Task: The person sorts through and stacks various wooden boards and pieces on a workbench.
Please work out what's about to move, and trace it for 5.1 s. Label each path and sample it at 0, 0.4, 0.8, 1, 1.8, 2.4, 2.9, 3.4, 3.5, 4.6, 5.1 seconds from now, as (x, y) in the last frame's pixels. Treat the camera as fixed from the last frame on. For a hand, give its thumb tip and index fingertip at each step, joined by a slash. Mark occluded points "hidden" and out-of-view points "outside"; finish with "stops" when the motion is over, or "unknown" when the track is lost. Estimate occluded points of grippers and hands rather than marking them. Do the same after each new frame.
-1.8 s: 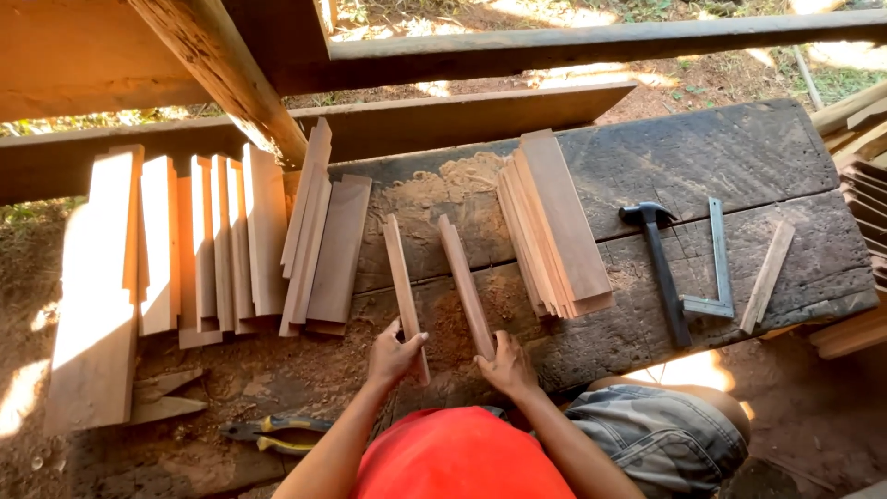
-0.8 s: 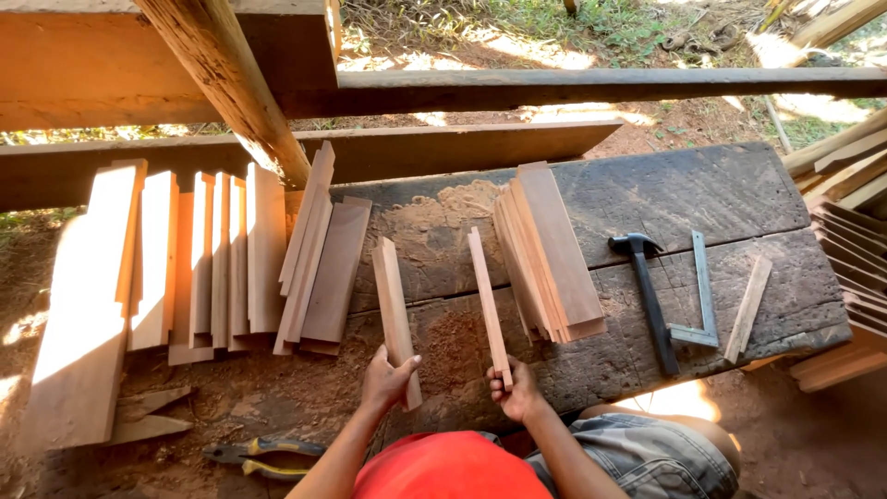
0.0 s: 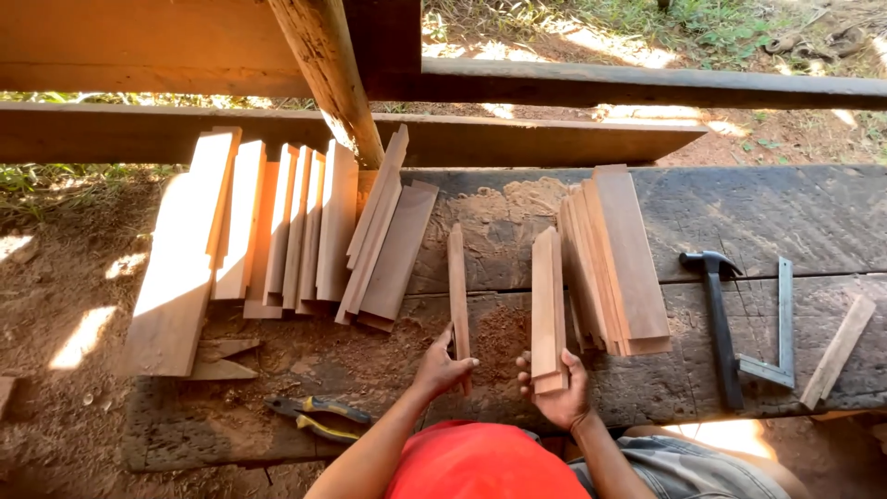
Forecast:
light wooden board with notched ends: (459, 308) (457, 312) (459, 315) (466, 319) (493, 314) (487, 316) (483, 313) (482, 313) (482, 314) (462, 322) (468, 316)
reddish-brown wooden board with notched ends: (547, 309) (536, 320) (523, 322) (531, 315) stops
pinkish wooden board with notched ends: (398, 255) (398, 255) (398, 255) (398, 255) (400, 246) (411, 255) (456, 310) (441, 312) (435, 315) (436, 328) (461, 321)
left hand: (476, 362)/(448, 321) (474, 363)/(446, 322) (472, 355)/(463, 330) (481, 357)/(471, 332) (415, 301)/(390, 282) (427, 318)/(389, 284) (465, 350)/(463, 337) (443, 349)/(450, 349) (432, 335)/(451, 347) (434, 338)/(446, 342) (463, 347)/(474, 345)
right hand: (568, 350)/(529, 356) (530, 378)/(534, 373) (516, 369)/(547, 351) (495, 377)/(518, 337) (506, 378)/(509, 349) (502, 380)/(506, 352) (493, 377)/(497, 349) (491, 375)/(499, 349) (492, 375)/(499, 349) (491, 371)/(484, 352) (481, 382)/(490, 355)

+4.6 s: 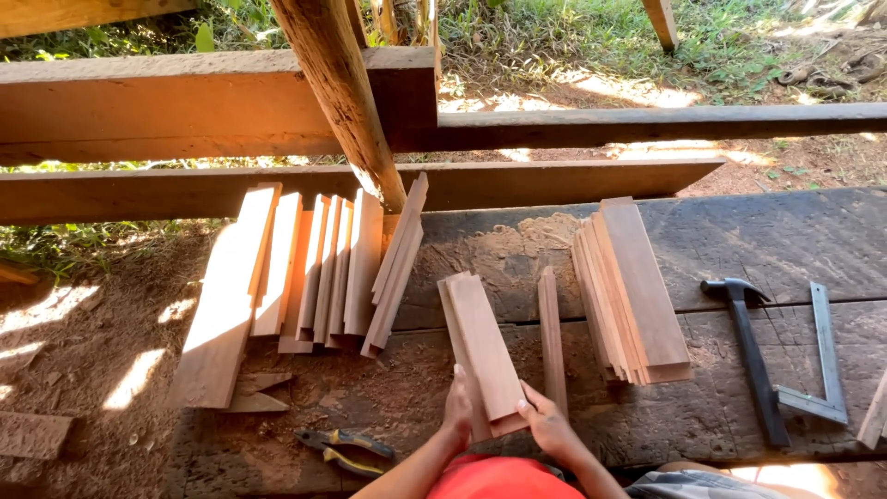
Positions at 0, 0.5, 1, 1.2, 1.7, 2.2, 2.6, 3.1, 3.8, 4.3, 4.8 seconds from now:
light wooden board with notched ends: (488, 352) (494, 345) (495, 349) (495, 351) (498, 352) (495, 350) (503, 347) (514, 346) (487, 338) (499, 355) (503, 354)
pinkish wooden board with notched ends: (463, 359) (486, 350) (482, 352) (482, 352) (483, 353) (482, 352) (480, 356) (447, 340) (438, 343) stops
left hand: (462, 369)/(475, 374) (490, 377)/(502, 375) (486, 380)/(491, 371) (487, 378)/(491, 370) (501, 392)/(480, 368) (510, 393)/(486, 366) (501, 396)/(493, 373) (448, 370)/(424, 349) (505, 351)/(494, 340) (522, 356)/(496, 346) (511, 359)/(511, 339)
right hand: (519, 399)/(512, 381) (509, 411)/(518, 384) (505, 427)/(528, 387) (504, 430)/(526, 389) (512, 436)/(528, 390) (518, 424)/(524, 395) (518, 405)/(536, 379) (537, 392)/(538, 378) (533, 406)/(538, 381) (537, 414)/(558, 382) (540, 405)/(555, 387)

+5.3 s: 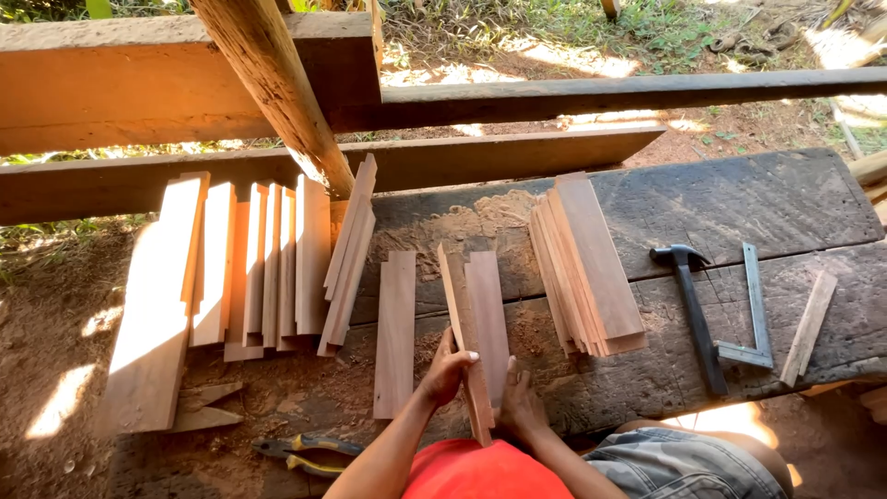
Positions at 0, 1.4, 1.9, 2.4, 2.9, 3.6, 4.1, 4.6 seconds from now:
light wooden board with notched ends: (464, 342) (436, 330) (445, 330) (463, 342) (504, 324) (498, 319) (521, 317) (528, 315)
reddish-brown wooden board with notched ends: (488, 333) (496, 317) (482, 336) (485, 333) (526, 314) (520, 309) (538, 302) (538, 301)
left hand: (474, 355)/(468, 323) (447, 333)/(424, 309) (430, 310)/(441, 308) (461, 327)/(465, 313) (474, 331)/(473, 331) (522, 327)/(505, 323) (529, 312)/(526, 303) (529, 316)/(521, 307)
right hand: (487, 410)/(517, 360) (538, 387)/(521, 365) (534, 388)/(511, 377) (496, 381)/(507, 357) (522, 376)/(552, 353) (515, 380)/(548, 344) (524, 379)/(574, 353) (528, 374)/(579, 364)

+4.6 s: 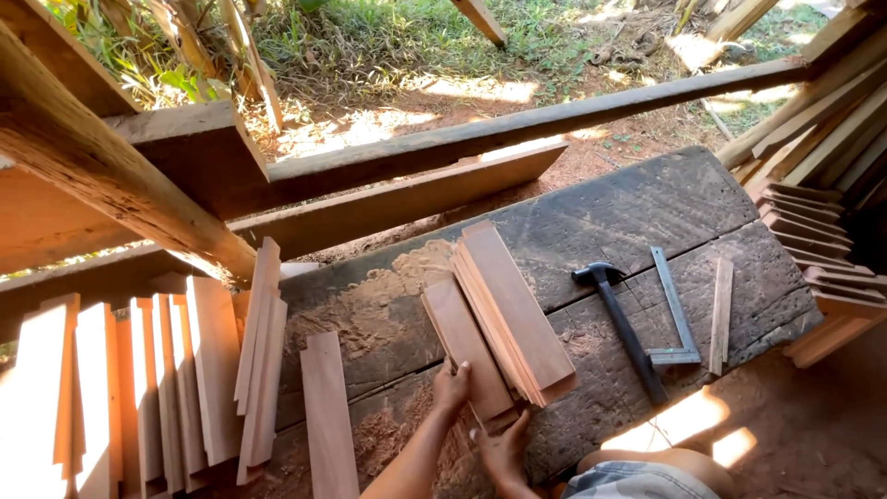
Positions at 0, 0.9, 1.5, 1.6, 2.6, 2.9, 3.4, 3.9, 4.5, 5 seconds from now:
pinkish wooden board with notched ends: (330, 420) (327, 418) (435, 403) (434, 407) (417, 415) (418, 420) (460, 404) (469, 388) (476, 365) (475, 361)
notched wooden board with a dark knot: (263, 388) (263, 388) (263, 388) (243, 379) (395, 422) (399, 426) (393, 430) (386, 430) (387, 438) (386, 439)
left hand: (466, 363)/(457, 354) (357, 468)/(288, 442) (298, 427)/(268, 418) (267, 432)/(231, 420) (388, 453)/(435, 460) (387, 451)/(436, 458) (381, 453)/(412, 480) (379, 450)/(412, 475) (382, 454)/(417, 469) (382, 454)/(418, 468)
right hand: (476, 425)/(524, 401) (437, 469)/(441, 439) (435, 445)/(430, 459) (432, 447)/(430, 454) (425, 480)/(435, 431) (423, 488)/(436, 431) (486, 417)/(449, 419) (514, 382)/(463, 408) (501, 370)/(473, 381) (503, 364)/(470, 376)

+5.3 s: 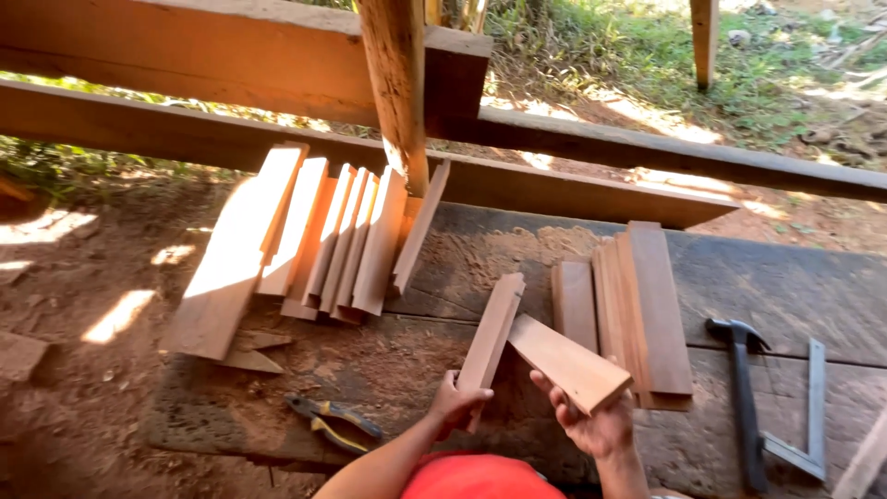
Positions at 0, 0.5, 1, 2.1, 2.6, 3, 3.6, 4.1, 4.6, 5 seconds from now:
pinkish wooden board with notched ends: (567, 363) (570, 366) (561, 373) (565, 376) (568, 374) (569, 373) (557, 352) (474, 310) (487, 332) (487, 331)
notched wooden board with a dark knot: (489, 347) (437, 326) stops
thin wooden board with notched ends: (420, 227) (420, 227) (420, 221) (459, 315) (482, 317) (486, 318) (495, 335) (517, 343) stops
left hand: (489, 391)/(470, 374) (431, 329)/(399, 308) (404, 276)/(398, 268) (446, 362)/(428, 330) (459, 370)/(451, 341) (464, 370)/(456, 342) (483, 375)/(458, 350) (498, 334)/(472, 313) (503, 350)/(485, 322) (491, 353)/(479, 319)
right hand: (619, 359)/(551, 355) (614, 362)/(557, 357) (609, 378)/(551, 366) (617, 377)/(555, 364) (620, 379)/(556, 365) (619, 377)/(558, 364) (562, 398)/(566, 359) (494, 410)/(508, 363) (498, 405)/(511, 378) (501, 409)/(515, 388)

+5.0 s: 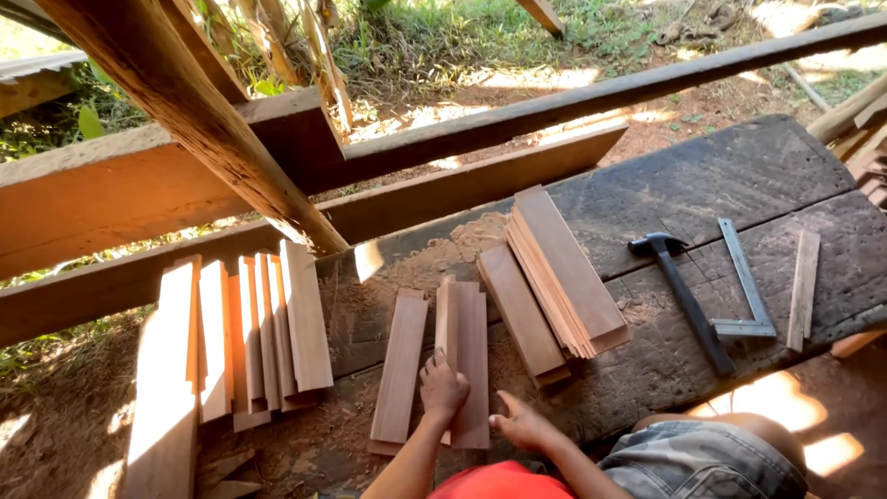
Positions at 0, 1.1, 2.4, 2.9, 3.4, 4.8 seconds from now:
pinkish wooden board with notched ends: (446, 353) (453, 362) (455, 331) (474, 355) (483, 353) (522, 333)
thin wooden board with notched ends: (471, 365) (464, 354) (473, 320) (479, 350) (484, 347) (528, 319)
left hand: (457, 373)/(435, 345) (478, 376)/(441, 353) (481, 352)/(447, 327) (511, 356)/(475, 331) (496, 347)/(464, 327) (519, 313)/(509, 314)
right hand: (491, 419)/(498, 391) (475, 435)/(467, 404) (524, 380)/(510, 392) unknown

